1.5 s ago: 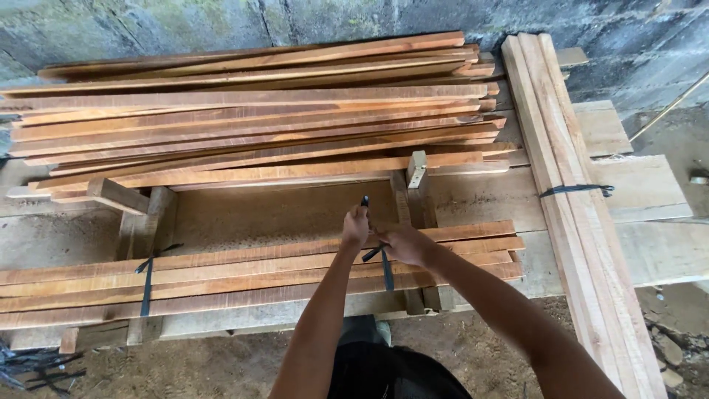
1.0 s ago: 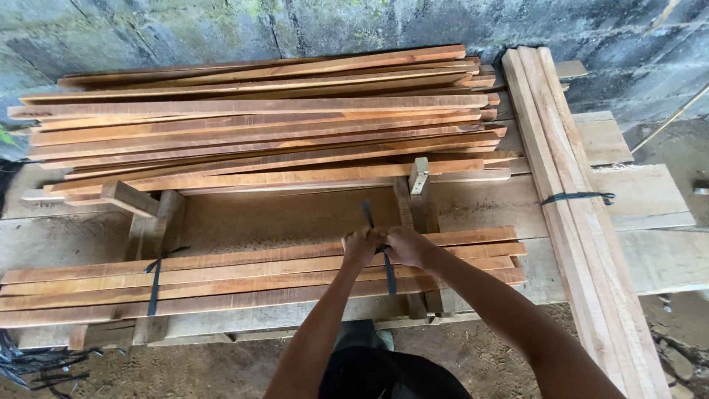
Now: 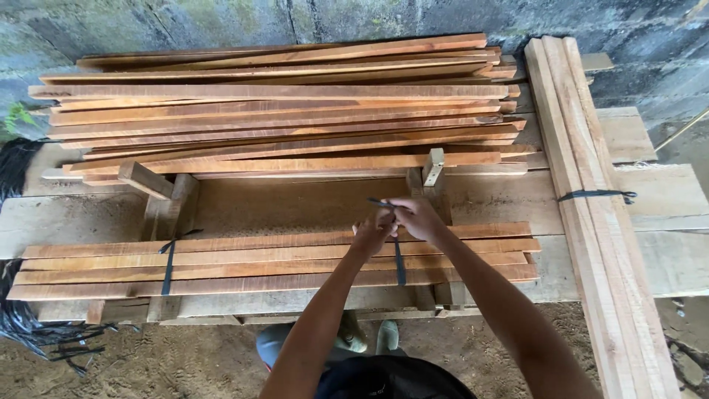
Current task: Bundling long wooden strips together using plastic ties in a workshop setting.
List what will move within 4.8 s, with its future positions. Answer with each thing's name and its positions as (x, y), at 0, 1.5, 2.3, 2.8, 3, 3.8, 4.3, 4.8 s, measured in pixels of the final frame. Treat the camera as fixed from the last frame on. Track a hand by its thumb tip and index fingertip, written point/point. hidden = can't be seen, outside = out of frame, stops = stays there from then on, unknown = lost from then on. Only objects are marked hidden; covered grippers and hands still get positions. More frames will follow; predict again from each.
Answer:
left hand: (396, 225)/(389, 219) (391, 236)/(375, 223) (385, 226)/(374, 222) (394, 226)/(389, 219) (395, 222)/(390, 218) (390, 231)/(385, 233) (390, 232)/(387, 236) (393, 236)/(390, 238)
right hand: (397, 210)/(391, 200) (389, 231)/(386, 228) (386, 218)/(398, 228) (389, 213)/(403, 222) (393, 214)/(401, 221) (397, 210)/(398, 203) (398, 206)/(402, 199) (397, 206)/(402, 196)

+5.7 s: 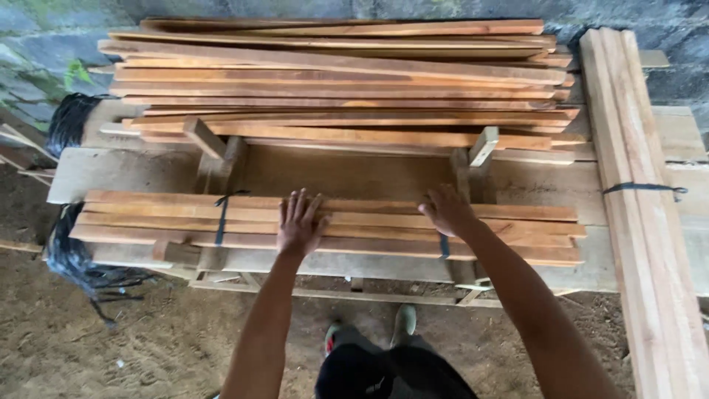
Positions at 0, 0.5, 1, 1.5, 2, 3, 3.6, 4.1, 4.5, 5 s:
bundle of reddish wooden strips: (328, 226) (312, 226) (296, 220) (298, 218) (298, 218) (306, 216) (305, 217) (303, 220) (304, 219) (303, 200)
black plastic tie: (444, 244) (438, 220) (431, 197) (432, 197) (433, 197) (439, 196) (439, 196) (441, 202) (444, 201) hidden
left hand: (328, 219)/(321, 194) (292, 222)/(280, 191) (265, 217)/(257, 191) (268, 221)/(262, 192) (263, 251)/(259, 194) (253, 229)/(260, 191) (252, 229)/(259, 192) (253, 232)/(260, 195) (250, 231)/(262, 193) (242, 206)/(257, 181)
right hand: (417, 207)/(423, 194) (422, 209)/(435, 190) (403, 223)/(432, 202) (415, 227)/(438, 204) (395, 257)/(433, 201) (414, 259)/(437, 201) (412, 261)/(438, 203) (429, 249)/(434, 206) (435, 249)/(436, 206) (430, 219)/(437, 189)

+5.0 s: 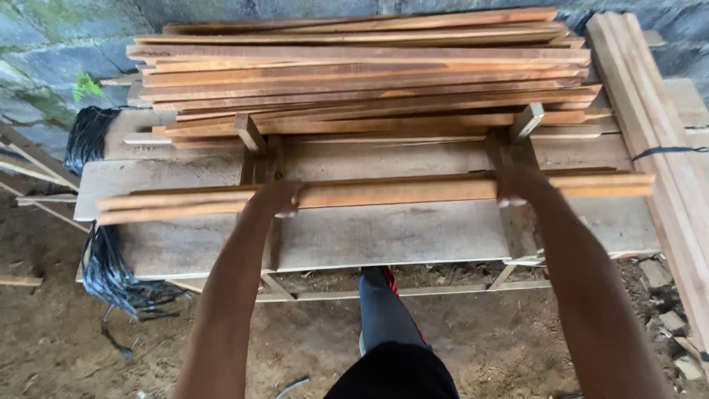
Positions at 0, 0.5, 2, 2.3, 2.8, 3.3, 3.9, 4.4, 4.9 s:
bundle of reddish wooden strips: (377, 192) (377, 176) (375, 172) (372, 172) (379, 174) (381, 169) (374, 170) (377, 169) (368, 167)
left hand: (296, 211)/(306, 185) (307, 191)/(303, 157) (348, 185)/(345, 162) (332, 186)/(331, 158) (319, 189)/(321, 161) (317, 184)/(319, 151) (326, 184)/(326, 153) (332, 189)/(330, 156) (335, 183)/(331, 155)
right hand: (493, 198)/(491, 170) (475, 185)/(481, 147) (413, 178)/(421, 160) (429, 182)/(431, 155) (440, 179)/(442, 159) (442, 176)/(446, 145) (424, 177)/(433, 151) stops

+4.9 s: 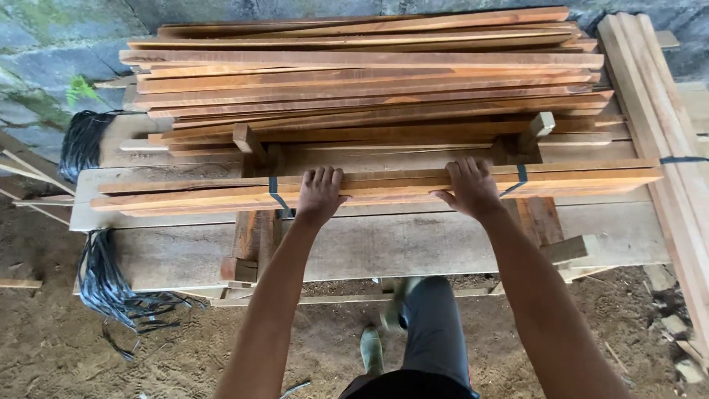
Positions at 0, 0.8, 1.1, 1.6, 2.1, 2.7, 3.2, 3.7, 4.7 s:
bundle of reddish wooden strips: (377, 187) (371, 202) (363, 200) (361, 206) (366, 207) (369, 203) (372, 204) (372, 202) (366, 197)
black plastic tie: (522, 175) (519, 188) (512, 189) (500, 193) (501, 195) (503, 194) (505, 194) (505, 194) (504, 187)
left hand: (342, 202)/(338, 174) (392, 211)/(402, 183) (393, 212)/(403, 184) (464, 217)/(458, 179) (467, 214)/(475, 186) (468, 211)/(476, 184) (469, 196)/(484, 180) (450, 200)/(476, 182) (472, 177)/(478, 173)
right hand: (437, 195)/(449, 169) (450, 209)/(445, 180) (549, 202)/(546, 174) (556, 205)/(558, 174) (557, 208)/(559, 177) (594, 207)/(597, 180) (591, 206)/(597, 181) (596, 207)/(602, 182) (532, 208)/(538, 177)

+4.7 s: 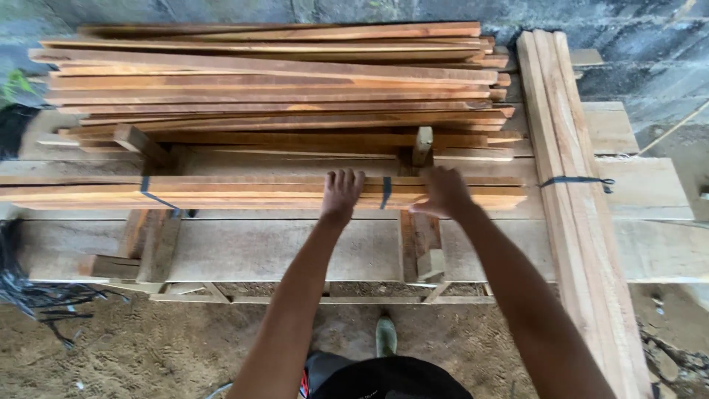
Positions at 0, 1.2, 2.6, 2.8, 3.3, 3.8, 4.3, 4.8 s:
bundle of reddish wooden strips: (246, 193) (271, 199) (263, 197) (266, 198) (243, 195) (236, 196) stops
black plastic tie: (387, 190) (394, 193) (392, 195) (380, 193) (312, 188) (294, 190) (283, 192) (284, 195)
left hand: (354, 178)/(356, 174) (223, 214)/(213, 185) (229, 208)/(220, 178) (222, 210)/(219, 178) (99, 210)/(75, 180) (103, 202)/(82, 182) (102, 201)/(85, 174) (84, 203)/(63, 182)
right hand: (415, 211)/(424, 181) (306, 213)/(312, 185) (268, 210)/(279, 184) (238, 208)/(247, 180) (172, 208)/(195, 183) (173, 205)/(200, 186) (165, 204)/(195, 186) (170, 206)/(198, 185)

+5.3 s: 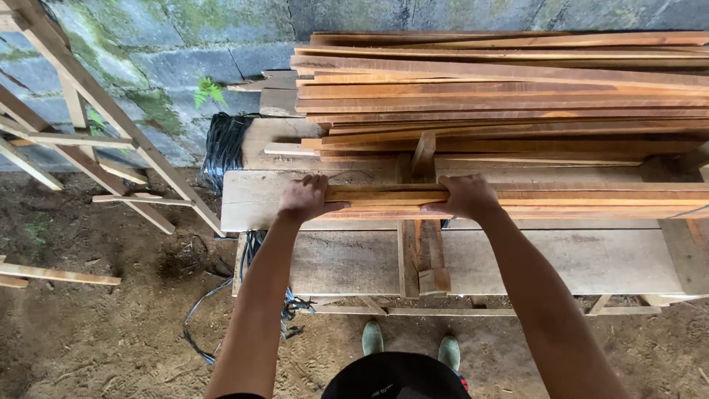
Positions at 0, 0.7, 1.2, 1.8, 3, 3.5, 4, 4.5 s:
bundle of reddish wooden strips: (556, 201) (549, 202) (539, 193) (534, 188) (567, 199) (556, 198) stops
left hand: (345, 208)/(321, 187) (280, 183)/(296, 182) (275, 181)/(287, 181) (278, 182)/(289, 187) (446, 213)/(433, 180) (450, 207)/(436, 178) (511, 209)/(511, 178) (501, 212)/(498, 177)
right hand: (429, 210)/(442, 188) (339, 212)/(358, 188) (328, 203)/(343, 180) (324, 199)/(342, 175) (534, 214)/(542, 182) (541, 210)/(549, 179) (551, 207)/(559, 175) (619, 212)/(617, 178)

